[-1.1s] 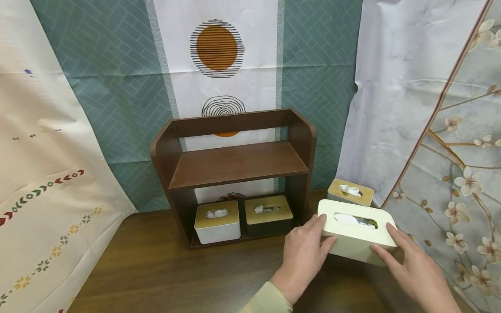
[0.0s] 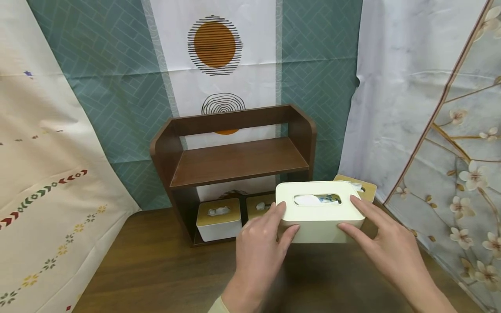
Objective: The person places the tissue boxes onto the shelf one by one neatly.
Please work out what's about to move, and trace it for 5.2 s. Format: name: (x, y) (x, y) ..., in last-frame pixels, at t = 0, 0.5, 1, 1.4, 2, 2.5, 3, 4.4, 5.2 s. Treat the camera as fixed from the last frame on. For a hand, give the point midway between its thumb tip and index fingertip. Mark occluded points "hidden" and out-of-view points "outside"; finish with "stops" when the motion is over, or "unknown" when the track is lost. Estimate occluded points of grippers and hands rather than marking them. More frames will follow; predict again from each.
cream tissue box: (319, 211) (295, 189) (277, 172) (269, 163) (265, 154) (266, 150) (266, 150) (267, 146) (267, 146)
left hand: (290, 216) (267, 198) (248, 180) (243, 169) (240, 156) (241, 149) (247, 159) (255, 168) (294, 204)
right hand: (343, 212) (322, 189) (303, 170) (293, 158) (286, 148) (286, 143) (289, 154) (297, 162) (321, 195)

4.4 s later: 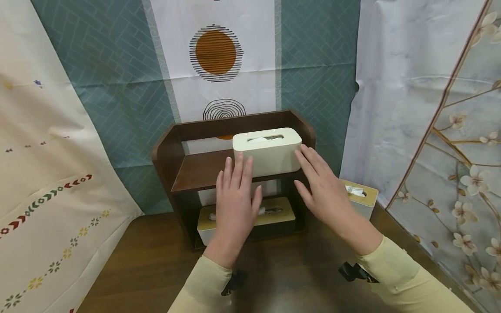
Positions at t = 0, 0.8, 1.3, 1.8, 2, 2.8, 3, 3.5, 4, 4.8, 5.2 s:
grey tissue box with wooden lid: (359, 198) (359, 198) (359, 198) (359, 198) (359, 198) (359, 198) (359, 198) (359, 198) (359, 198) (346, 191) (342, 192)
left hand: (254, 173) (292, 210) (314, 220) (327, 223) (331, 222) (340, 216) (341, 214) (341, 211) stops
right hand: (295, 167) (320, 201) (337, 214) (351, 222) (353, 222) (359, 218) (359, 218) (359, 213) (359, 210) (359, 211) (360, 216)

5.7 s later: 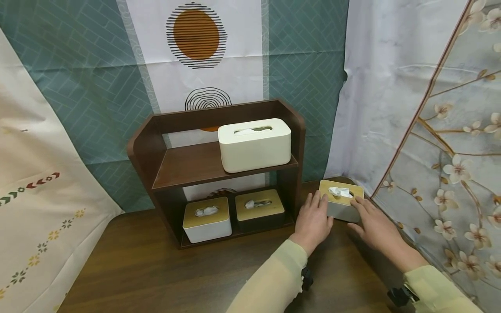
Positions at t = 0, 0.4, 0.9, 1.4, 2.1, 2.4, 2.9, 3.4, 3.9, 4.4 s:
grey tissue box with wooden lid: (341, 201) (341, 205) (340, 211) (341, 211) (340, 213) (342, 215) (343, 212) (343, 214) (332, 215) (313, 217)
left hand: (328, 207) (328, 208) (329, 212) (329, 214) (329, 214) (329, 215) (328, 212) (326, 214) (314, 218) (295, 221)
right hand: (348, 213) (351, 219) (351, 225) (353, 220) (352, 219) (353, 220) (358, 215) (361, 215) (351, 217) (333, 219)

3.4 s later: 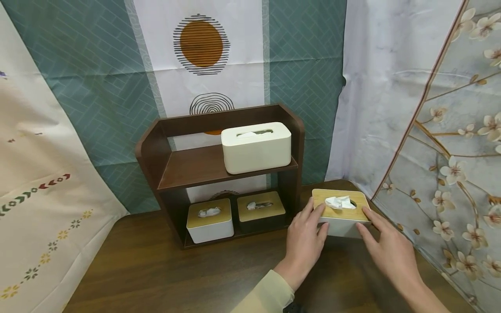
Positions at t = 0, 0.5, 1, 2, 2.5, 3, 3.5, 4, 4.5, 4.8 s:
grey tissue box with wooden lid: (341, 213) (329, 213) (311, 214) (255, 218) (217, 215) (190, 189) (185, 169) (188, 163) stops
left hand: (326, 214) (313, 218) (295, 220) (237, 228) (196, 227) (169, 198) (162, 173) (166, 165) (170, 171) (172, 170)
right hand: (359, 215) (350, 217) (332, 218) (277, 222) (240, 221) (211, 194) (199, 171) (199, 167) stops

